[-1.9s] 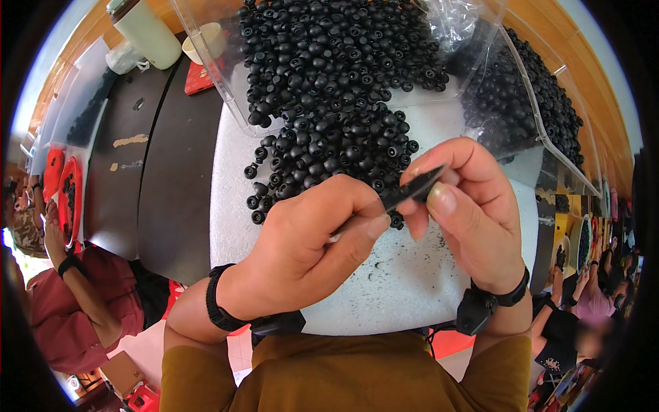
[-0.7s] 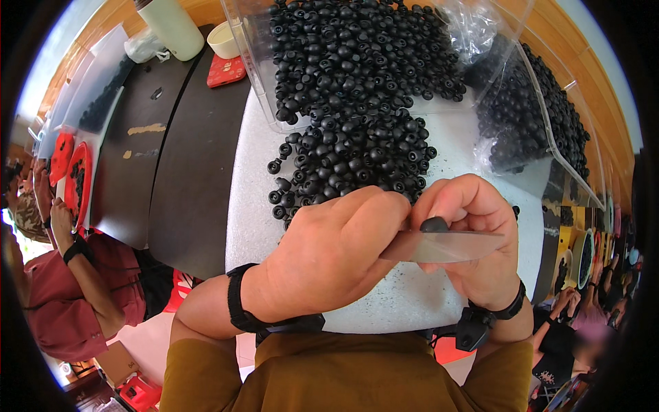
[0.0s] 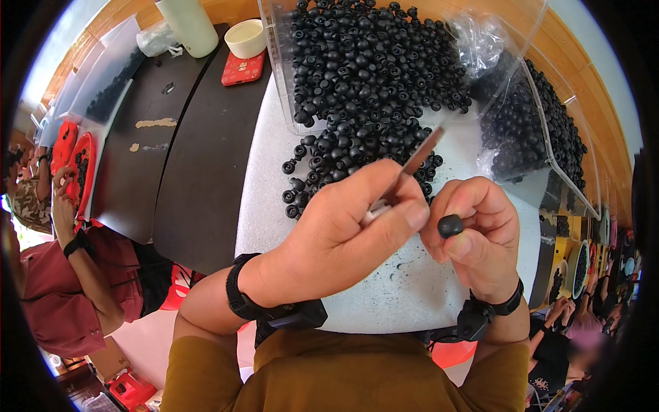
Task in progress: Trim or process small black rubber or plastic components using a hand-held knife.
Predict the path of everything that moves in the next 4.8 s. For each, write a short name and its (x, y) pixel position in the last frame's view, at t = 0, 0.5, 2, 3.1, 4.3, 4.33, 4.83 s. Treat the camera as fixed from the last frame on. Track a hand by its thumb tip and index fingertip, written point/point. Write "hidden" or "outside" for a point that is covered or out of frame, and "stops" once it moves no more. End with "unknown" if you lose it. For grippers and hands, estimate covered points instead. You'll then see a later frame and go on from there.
small steel knife: (403, 177) (413, 182) (416, 172) (394, 166) (420, 194) (425, 202) (425, 203)
round black plastic cap: hidden hidden hidden (465, 196) (458, 268) (460, 264) (442, 241)
left hand: (410, 209)/(411, 207) (431, 226)/(421, 232) (397, 197)/(397, 198) (396, 201)/(395, 204) (398, 196)/(399, 197) (400, 203)/(401, 202) (430, 247)/(420, 241)
right hand: (453, 247)/(453, 214) (441, 250)/(442, 213) (613, 191)/(621, 175) (467, 205)/(462, 187) (452, 291)/(464, 252) (454, 284)/(465, 247) (437, 260)/(447, 230)

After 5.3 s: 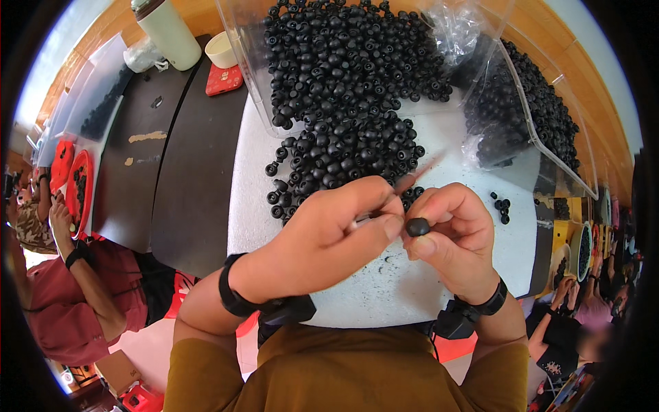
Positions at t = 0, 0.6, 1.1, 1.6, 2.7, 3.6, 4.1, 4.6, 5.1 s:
small steel knife: (397, 190) (419, 255) (408, 205) (368, 168) (256, 244) (388, 280) (437, 325) (448, 309) (427, 261)
round black plastic cap: (417, 227) (427, 233) (427, 269) (577, 152) hidden hidden hidden hidden hidden
round black plastic cap: hidden hidden hidden hidden (323, 253) (398, 293) (468, 310) (480, 294) (496, 304)
left hand: (399, 227)/(394, 230) (386, 235)/(387, 226) (377, 212)/(383, 201) (368, 199)/(370, 198) (273, 267)/(282, 266) (370, 304)/(370, 293) (402, 313)/(420, 301) (416, 299)/(434, 286) (406, 276)/(412, 265)
right hand: (418, 249)/(422, 218) (428, 245)/(431, 221) (427, 280)/(433, 235) (568, 157)/(586, 136) (333, 263)/(327, 244) (394, 313)/(403, 283) (468, 333)/(474, 298) (480, 319)/(487, 282) (486, 336)/(498, 300)

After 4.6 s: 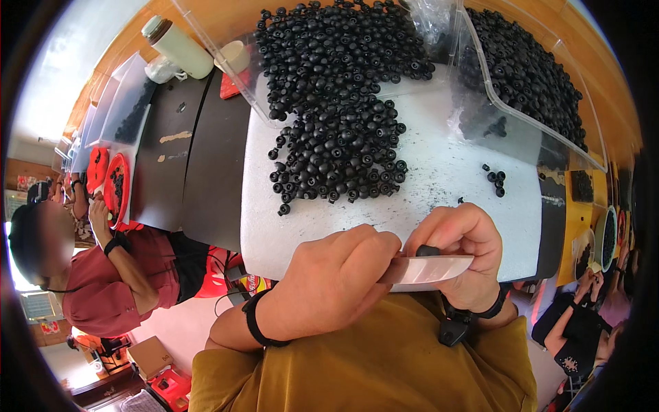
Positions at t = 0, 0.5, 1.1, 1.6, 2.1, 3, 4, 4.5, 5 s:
small steel knife: (410, 270) (390, 223) (405, 233) (327, 209) (340, 212) (338, 206) (339, 164) (350, 161) (376, 181)
round black plastic cap: (428, 252) (443, 264) (423, 259) hidden hidden hidden hidden hidden hidden
round black plastic cap: hidden hidden hidden hidden hidden (400, 171) (384, 194) (386, 194) (393, 188)
left hand: (380, 258)/(391, 244) (372, 237)/(373, 225) (406, 266)/(401, 259) (348, 233)/(347, 238) (351, 237)/(352, 239) (351, 229)/(351, 236) (357, 200)/(360, 202) (368, 196)/(366, 201) (369, 203)/(368, 195)
right hand: (430, 280)/(436, 241) (434, 298)/(443, 259) (427, 280)/(431, 251) (574, 91)/(578, 69) (516, 96)/(505, 66) (412, 182)/(407, 168) (388, 218)/(387, 176) (387, 218)/(385, 182) (396, 208)/(395, 176)

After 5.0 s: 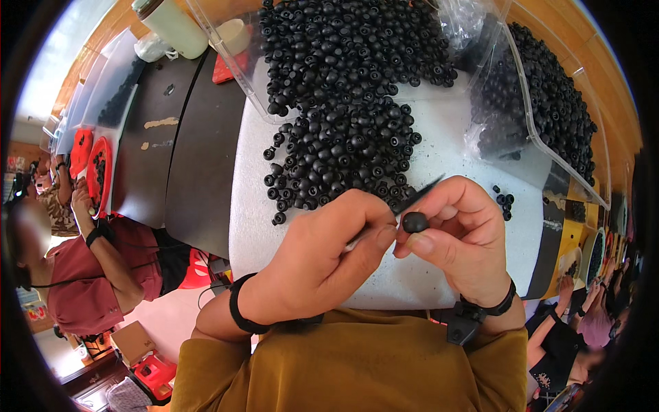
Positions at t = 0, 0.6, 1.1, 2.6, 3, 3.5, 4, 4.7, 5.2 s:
small steel knife: (395, 211) (404, 264) (362, 208) (346, 225) (372, 227) (394, 240) (390, 247) (397, 262) (355, 209)
round black plastic cap: (414, 222) (417, 246) (428, 263) hidden hidden hidden hidden hidden hidden
round black plastic cap: hidden hidden hidden (395, 187) (395, 234) (392, 235) (390, 232) (401, 246) (415, 245)
left hand: (384, 235)/(385, 226) (377, 249)/(379, 235) (365, 238)/(365, 228) (347, 264)/(348, 262) (364, 251)/(364, 245) (366, 252)/(373, 242) (373, 245)/(367, 233) (371, 249)/(373, 240) (342, 229)/(342, 223)
right hand: (415, 245)/(418, 209) (420, 271)/(419, 230) (428, 282)/(431, 249) (398, 203)/(392, 174) (411, 242)/(384, 200) (405, 248)/(393, 210) (395, 259)/(390, 222) (411, 270)/(395, 240) (421, 261)/(412, 235)

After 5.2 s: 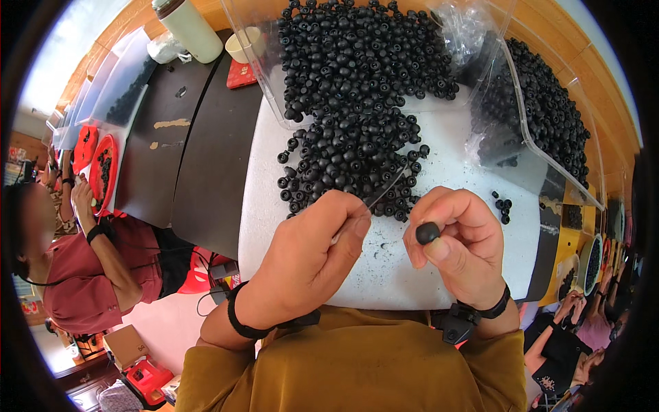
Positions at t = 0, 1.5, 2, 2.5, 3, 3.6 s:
small steel knife: (371, 204) (300, 211) (317, 224) (355, 186) (383, 205) (398, 213)
round black plastic cap: hidden (418, 149) (426, 149) (417, 201) (416, 232) (417, 237)
left hand: (358, 223)/(358, 217) (320, 233)/(322, 240) (331, 253)/(330, 256) (380, 226)/(379, 225) (399, 242)/(392, 238) (391, 241)/(388, 232)
right hand: (433, 248)/(425, 224) (504, 167)/(507, 144) (428, 158)/(430, 144) (422, 212)/(420, 183) (424, 250)/(413, 213) (421, 253)/(420, 222)

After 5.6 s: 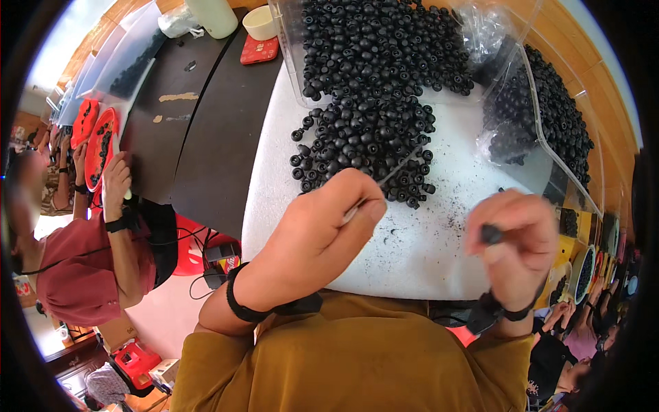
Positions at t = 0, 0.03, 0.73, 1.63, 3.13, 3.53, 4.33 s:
small steel knife: (381, 183) (373, 183) (267, 186) (345, 184) (450, 244) (447, 246) (358, 204)
round black plastic cap: (490, 235) (515, 223) hidden hidden hidden hidden hidden
round black plastic cap: hidden hidden hidden (443, 189) (461, 225) (461, 227) (535, 215)
left hand: (373, 208)/(369, 206) (369, 211)/(366, 208) (275, 202)/(273, 203) (351, 207)/(351, 201) (419, 234)/(432, 223) (418, 237)/(428, 223) (362, 231)/(362, 228)
right hand: (497, 244)/(508, 220) (510, 231)/(523, 211) (440, 205)/(446, 185) (446, 198)/(443, 181) (469, 239)/(462, 210) (470, 247)/(457, 219) (524, 230)/(543, 208)

